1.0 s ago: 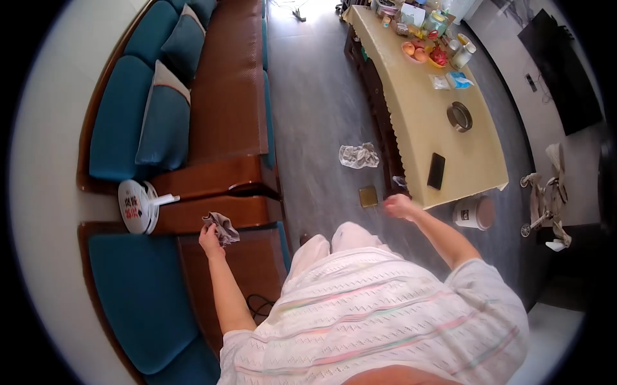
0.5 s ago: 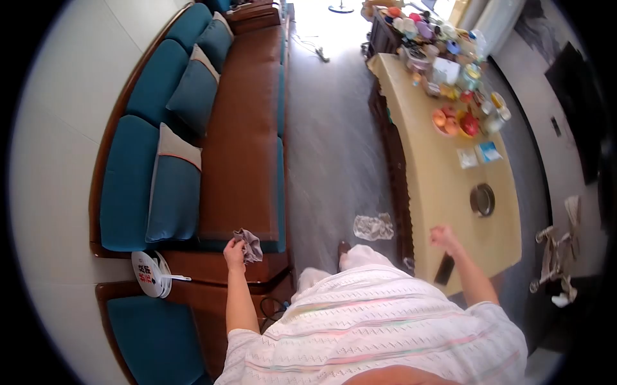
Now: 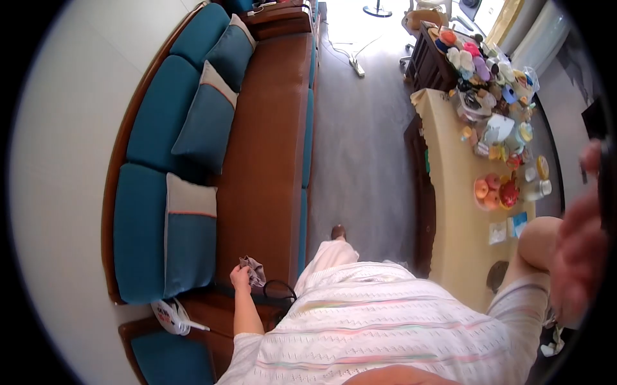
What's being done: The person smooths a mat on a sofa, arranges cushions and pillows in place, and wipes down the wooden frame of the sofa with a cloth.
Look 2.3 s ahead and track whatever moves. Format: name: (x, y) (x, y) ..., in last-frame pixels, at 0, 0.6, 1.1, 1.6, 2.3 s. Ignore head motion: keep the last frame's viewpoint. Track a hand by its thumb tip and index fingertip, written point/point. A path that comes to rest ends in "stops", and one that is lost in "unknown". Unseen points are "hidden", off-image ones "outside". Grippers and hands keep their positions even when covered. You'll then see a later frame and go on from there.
crumpled gray cleaning cloth: (254, 271) (284, 119) (276, 81) (296, 24) (278, 8)
left hand: (249, 265)/(248, 260) (280, 116)/(279, 113) (274, 77)/(273, 78) (293, 22)/(292, 23) (280, 8)/(276, 7)
right hand: (560, 255)/(569, 242) outside outside outside outside

